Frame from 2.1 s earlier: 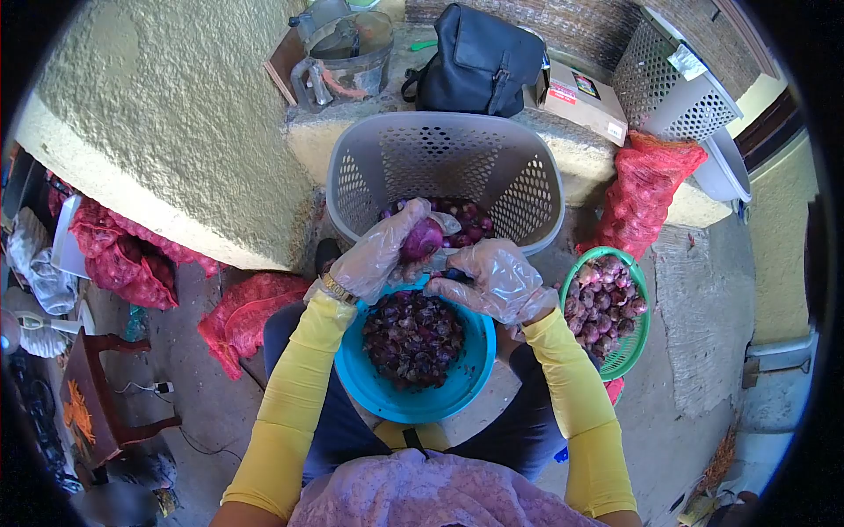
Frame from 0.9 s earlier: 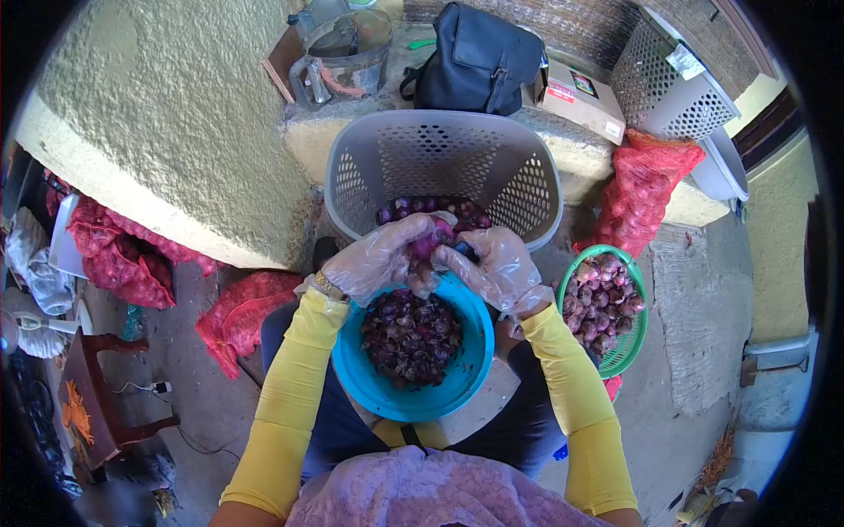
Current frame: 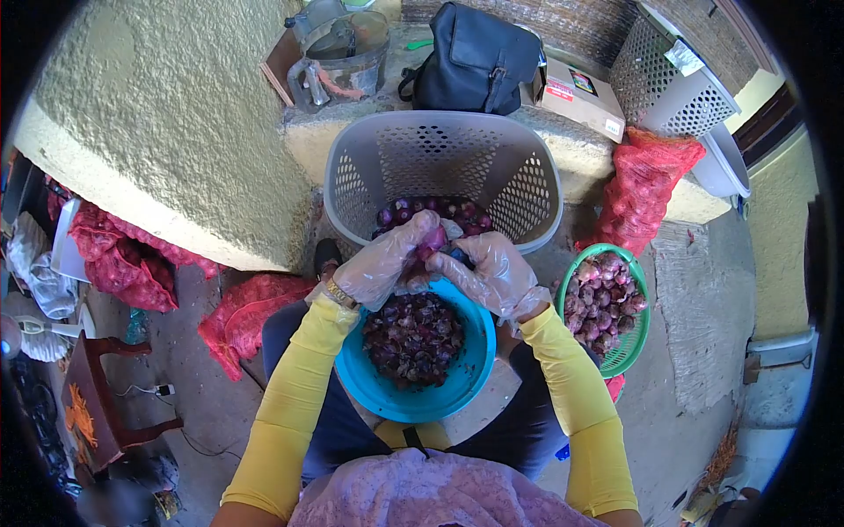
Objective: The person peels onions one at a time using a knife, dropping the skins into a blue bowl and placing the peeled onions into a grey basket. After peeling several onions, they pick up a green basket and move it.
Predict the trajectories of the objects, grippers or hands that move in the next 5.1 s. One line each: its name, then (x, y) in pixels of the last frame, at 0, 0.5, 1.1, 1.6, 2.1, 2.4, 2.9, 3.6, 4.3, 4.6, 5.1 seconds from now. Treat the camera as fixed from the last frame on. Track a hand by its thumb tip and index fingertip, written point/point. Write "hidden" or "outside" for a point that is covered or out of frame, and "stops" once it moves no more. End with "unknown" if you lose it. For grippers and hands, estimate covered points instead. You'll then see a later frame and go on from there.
peeled red onion: (431, 242) (423, 229) (411, 225) (411, 223) (404, 218) (406, 219) (417, 221) (434, 240) (430, 221) hidden hidden
blue utility knife: (456, 254) (442, 288) (437, 300) (439, 311) (453, 294) (464, 279) (456, 291) (472, 255) (488, 240) (564, 223) (604, 261)
left hand: (427, 216)/(455, 232) (411, 200)/(448, 217) (397, 184)/(442, 204) (397, 196)/(421, 197) (389, 190)/(407, 195) (391, 190)/(409, 197) (403, 194)/(413, 198) (424, 212)/(443, 224) (414, 213)/(426, 218) (448, 218)/(470, 222) (451, 219)/(468, 222)
right hand: (433, 266)/(434, 264) (422, 309)/(439, 289) (432, 314)/(426, 290) (438, 328)/(437, 303) (447, 317)/(466, 292) (453, 295)/(472, 282) (445, 316)/(476, 294) (484, 269)/(490, 261) (487, 252)/(500, 246) (561, 234)/(556, 224) (601, 318)/(614, 312)

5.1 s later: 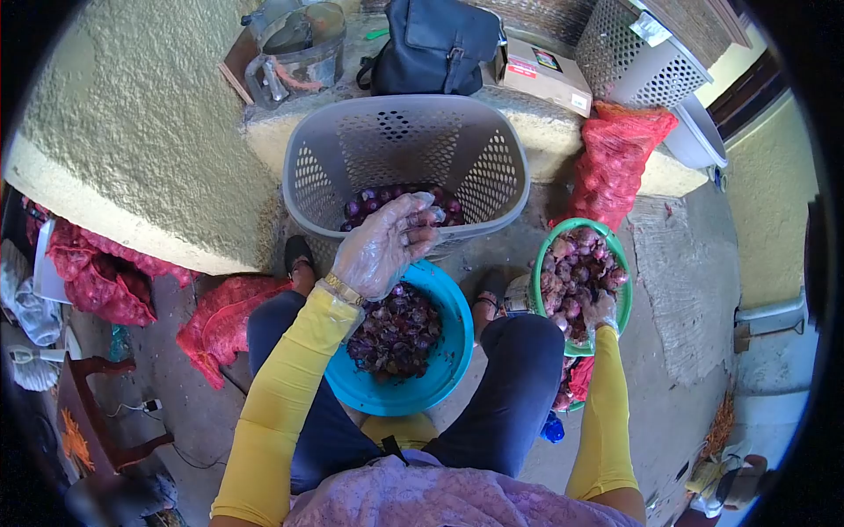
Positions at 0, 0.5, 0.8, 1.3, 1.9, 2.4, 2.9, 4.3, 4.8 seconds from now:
red onion with papery skin: hidden hidden (603, 277) (428, 241) (385, 251) (396, 262) (378, 261) (394, 260) (397, 261)
blue utility knife: (578, 234) (607, 261) (620, 274) (448, 231) (455, 250) (461, 241) (462, 263) (435, 285) (432, 283)
left hand: (408, 198)/(427, 201) (400, 198)/(419, 199) (396, 199)/(417, 200) (402, 227)/(429, 230) (378, 253)/(390, 211) (406, 289)/(401, 234) (390, 276)/(374, 228) (409, 285)/(390, 221) (404, 285)/(394, 229)
right hand: (581, 295)/(594, 288) (578, 294)/(593, 281) (597, 280)/(606, 273) (411, 259)/(431, 218) (426, 262)/(428, 241) (428, 245)/(418, 248) (445, 274)/(442, 274) (454, 325)/(452, 277) (443, 323)/(445, 273)

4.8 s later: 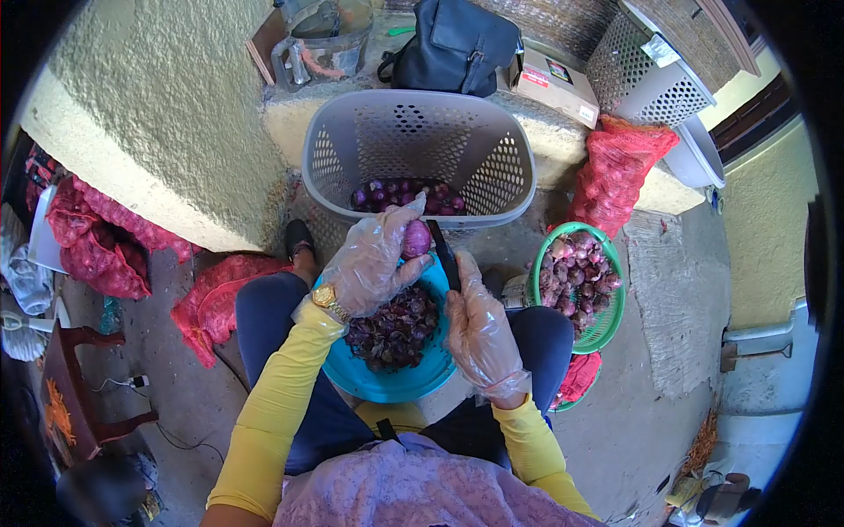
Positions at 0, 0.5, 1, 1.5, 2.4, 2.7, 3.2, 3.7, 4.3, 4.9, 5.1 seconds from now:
red onion with papery skin: (415, 238) (419, 242) (389, 211) (376, 229) (381, 180) (388, 190) (372, 183) (367, 184) (374, 186) (394, 211) (396, 210)
blue utility knife: (447, 261) (445, 261) (434, 295) (454, 296) (447, 169) (433, 177) (445, 166) (433, 165) (447, 171) (431, 206) (432, 206)
left hand: (419, 262)/(416, 208) (424, 264)/(420, 212) (399, 220)/(384, 185) (375, 211)/(389, 204) (356, 156)/(391, 160) (368, 165)/(406, 167) (342, 162)/(378, 158) (333, 161)/(380, 160) (344, 159)/(390, 164) (376, 170)/(424, 185) (376, 170)/(422, 188)
right hand: (454, 300)/(460, 253) (449, 299)/(458, 254) (442, 317)/(445, 282) (467, 313)/(449, 295) (417, 183)/(425, 171) (400, 195)/(405, 177) (450, 168)/(424, 168) (435, 181)/(415, 175) (428, 184)/(431, 172) (405, 236)/(437, 201) (401, 236)/(426, 197)

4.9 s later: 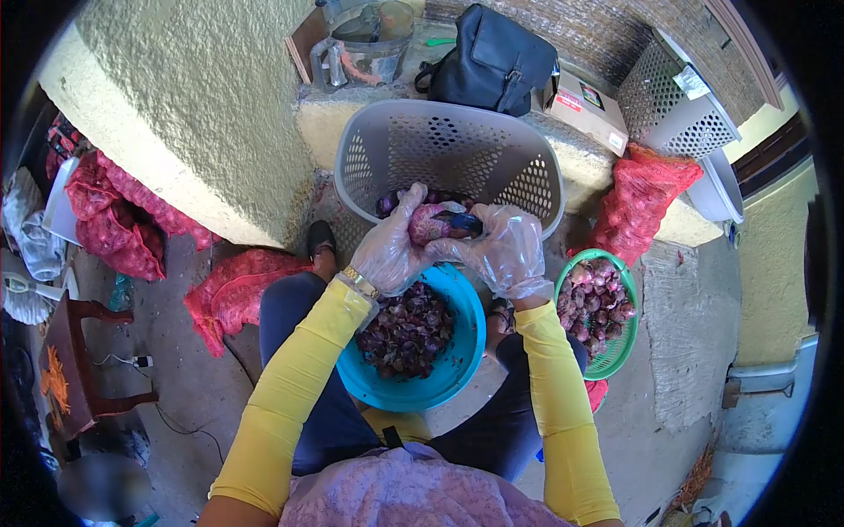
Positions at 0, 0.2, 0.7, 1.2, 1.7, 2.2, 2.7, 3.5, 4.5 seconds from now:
red onion with papery skin: (427, 225) (429, 224) (427, 233) (427, 225) (426, 219) (428, 221) (413, 219) (408, 223) (418, 222)
blue utility knife: (464, 224) (466, 224) (459, 229) (458, 229) (456, 227) (462, 227) (444, 229) (436, 235) (447, 236)
left hand: (413, 183)/(459, 202) (413, 182)/(457, 206) (428, 192)/(456, 209) (417, 195)/(450, 202) (421, 188)/(454, 197) (414, 177)/(448, 185) (396, 185)/(431, 186) (386, 187)/(417, 184) (401, 182)/(443, 202)
right hand: (436, 251)/(471, 219) (433, 251)/(460, 214) (429, 260)/(461, 226) (425, 250)/(452, 226) (425, 245)/(457, 222) (435, 243)/(456, 231) (412, 244)/(436, 232) (408, 243)/(428, 250) (417, 249)/(442, 235)

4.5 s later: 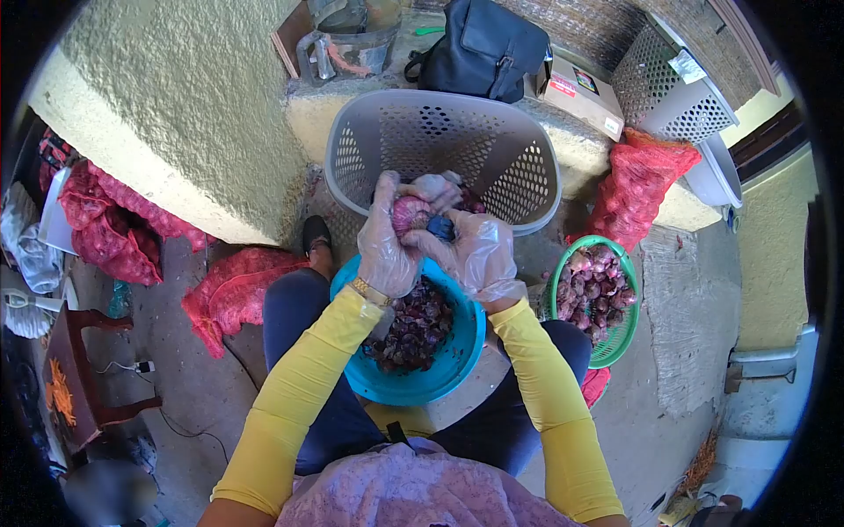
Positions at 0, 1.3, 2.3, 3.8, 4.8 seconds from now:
red onion with papery skin: (410, 215) (394, 194) (433, 179) (402, 181) (434, 188)
blue utility knife: (440, 228) (452, 250) (479, 196) (478, 179) (489, 191)
left hand: (391, 174)/(435, 193) (369, 166)/(409, 168) (431, 211)/(422, 148) (372, 164)/(418, 160) (439, 218)/(428, 156)
right hand: (410, 242)/(436, 227) (429, 270)/(450, 254) (448, 200)/(446, 182) (477, 183)/(458, 186) (461, 196)/(456, 179)

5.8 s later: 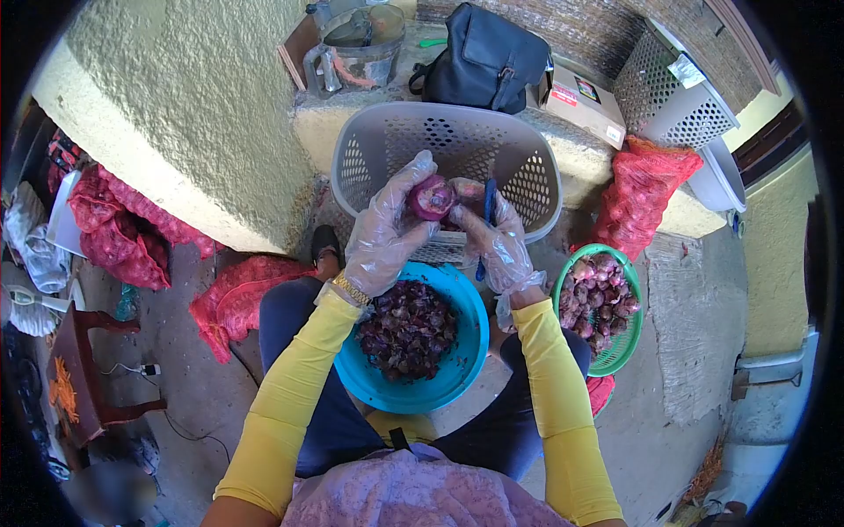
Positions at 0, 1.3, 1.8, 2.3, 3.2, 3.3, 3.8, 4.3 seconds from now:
blue utility knife: (489, 206) (477, 213) (473, 218) (472, 217) (462, 213) (460, 210) (455, 207) (451, 206)
left hand: (433, 228)/(427, 165) (432, 218)/(430, 168) (440, 236)/(442, 176) (443, 232)/(433, 179) (412, 197)/(429, 173) (402, 194)/(434, 175) (393, 188)/(437, 175) (381, 185)/(437, 173)
right hand: (454, 211)/(453, 190) (445, 236)/(469, 222) (443, 237)/(475, 221) (441, 236)/(474, 221) (428, 226)/(462, 219) (427, 222)/(463, 220) (416, 226)/(454, 208) (415, 223)/(445, 194)

